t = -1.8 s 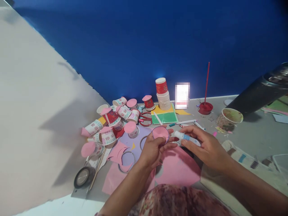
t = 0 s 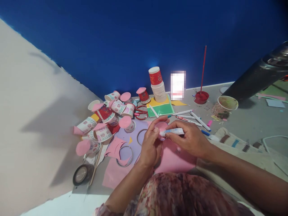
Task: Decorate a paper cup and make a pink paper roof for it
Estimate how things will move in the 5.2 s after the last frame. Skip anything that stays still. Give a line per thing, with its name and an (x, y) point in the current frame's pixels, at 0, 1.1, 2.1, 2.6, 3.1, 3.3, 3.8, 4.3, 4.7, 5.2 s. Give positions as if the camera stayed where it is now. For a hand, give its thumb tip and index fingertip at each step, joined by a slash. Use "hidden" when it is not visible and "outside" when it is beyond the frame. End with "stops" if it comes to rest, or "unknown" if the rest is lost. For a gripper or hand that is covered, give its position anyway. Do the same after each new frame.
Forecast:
pink paper cone roof: (161, 129) (163, 132) (164, 136) (167, 132) (168, 129) (166, 128) stops
white and blue glue stick: (173, 132) (168, 138) (170, 133) (173, 129) (172, 128) (171, 129) (172, 128) (168, 131) stops
left hand: (162, 125)/(165, 118) (161, 122)/(169, 125) (161, 124)/(170, 125) (165, 127)/(171, 138) (164, 126)/(168, 136) (164, 127)/(167, 123) (163, 127)/(162, 120) (161, 126)/(164, 123) (160, 125)/(164, 126) (160, 126)/(166, 131)
right hand: (166, 133)/(164, 132) (163, 139)/(160, 134) (166, 134)/(164, 129) (168, 129)/(168, 124) (169, 130)/(168, 125) (168, 130)/(167, 125) (169, 129)/(168, 125) (169, 133)/(166, 129) (169, 135)/(163, 133) (169, 133)/(165, 131)

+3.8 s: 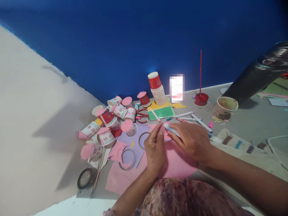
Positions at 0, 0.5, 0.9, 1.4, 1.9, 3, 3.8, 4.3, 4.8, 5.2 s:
white and blue glue stick: (172, 130) (168, 133) (166, 135) (166, 133) (171, 132) (179, 117) (176, 121) (174, 117) (175, 116) (176, 115)
left hand: (163, 129)/(162, 123) (161, 129)/(164, 126) (160, 128)/(164, 128) (160, 129)/(166, 133) (160, 130)/(164, 128) (157, 131)/(157, 130) (159, 127)/(156, 125) (159, 126)/(155, 125) (159, 125)/(155, 124) (161, 123)/(156, 124)
right hand: (169, 131)/(168, 127) (169, 135)/(166, 131) (169, 137)/(163, 135) (169, 135)/(165, 133) (168, 133)/(168, 129) (175, 125)/(176, 120) (166, 129)/(168, 127) (165, 122)/(167, 122) (165, 120)/(167, 119) (166, 118)/(168, 119)

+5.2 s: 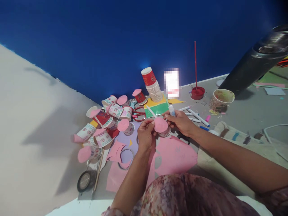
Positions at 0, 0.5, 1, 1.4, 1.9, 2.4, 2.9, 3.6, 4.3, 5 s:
white and blue glue stick: (172, 111) (171, 113) (171, 113) (171, 114) (171, 114) (171, 114) (171, 114) (172, 123) stops
left hand: (157, 121)/(153, 122) (158, 121)/(155, 122) (159, 121)/(155, 123) (158, 123)/(154, 122) (166, 132)/(159, 121) (160, 127)/(159, 122) (161, 129)/(159, 122) (162, 130)/(159, 122) (161, 131)/(162, 130) (161, 132)/(161, 132)
right hand: (162, 116)/(164, 116) (162, 119)/(164, 118) (162, 119)/(164, 118) (162, 119)/(164, 118) (163, 118)/(164, 118) (164, 118)/(164, 118) (166, 118)/(164, 118) (164, 126)/(161, 121) (164, 127)/(160, 121) (165, 129)/(161, 121)

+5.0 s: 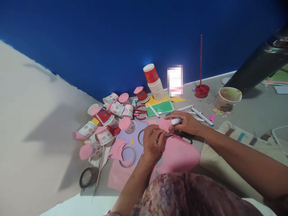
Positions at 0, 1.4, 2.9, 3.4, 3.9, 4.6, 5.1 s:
white and blue glue stick: (176, 121) (179, 115) (175, 115) (178, 113) (175, 114) (179, 117) (178, 120)
left hand: (164, 131)/(163, 131) (170, 129)/(166, 117) (167, 128)/(163, 118) (160, 124)/(161, 118) (160, 122)/(162, 119) (162, 128)/(161, 121) (163, 129)/(161, 121)
right hand: (167, 128)/(164, 120) (169, 121)/(167, 118) (165, 121)/(167, 120) (167, 117)/(169, 118) (166, 119)/(167, 119) (168, 124)/(166, 118) (169, 126)/(166, 120)

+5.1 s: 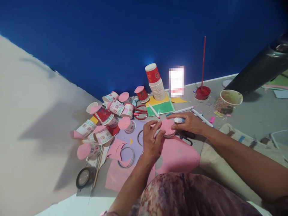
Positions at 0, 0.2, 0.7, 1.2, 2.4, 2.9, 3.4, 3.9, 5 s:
white printed paper cup: (169, 135) (169, 135) (169, 135) (169, 135) (161, 124) (165, 114) (162, 125) (162, 126) (78, 117)
pink paper cone roof: (167, 127) (168, 127) (167, 126) (167, 126) (152, 122) (154, 114) (150, 125) (151, 126) (61, 109)
left hand: (163, 130)/(162, 122) (163, 130)/(161, 123) (163, 129)/(161, 126) (164, 130)/(163, 131) (157, 128)/(137, 115) (139, 123)/(141, 113) (146, 125)/(149, 117) (151, 124)/(151, 118) (86, 113)/(79, 110)
right hand: (170, 127)/(167, 121) (171, 129)/(167, 120) (171, 129)/(166, 120) (171, 130)/(165, 118) (168, 123)/(172, 127) (168, 121)/(177, 125) (166, 127)/(173, 132) (165, 129)/(173, 132) unknown

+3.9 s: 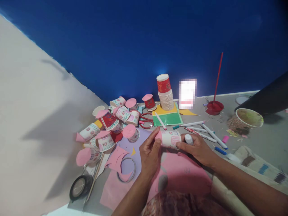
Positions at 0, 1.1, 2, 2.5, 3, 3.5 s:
white printed paper cup: (171, 140) (86, 122) (113, 102) (111, 100) stops
pink paper cone roof: (158, 139) (73, 114) (108, 93) stops
white and blue glue stick: (189, 139) hidden (189, 132) (195, 127) (209, 122) (223, 116)
left hand: (160, 137)/(159, 129) (95, 119)/(87, 115) (108, 93)/(107, 94) (110, 134)/(112, 131) (146, 164)/(150, 155) (146, 161)/(150, 159)

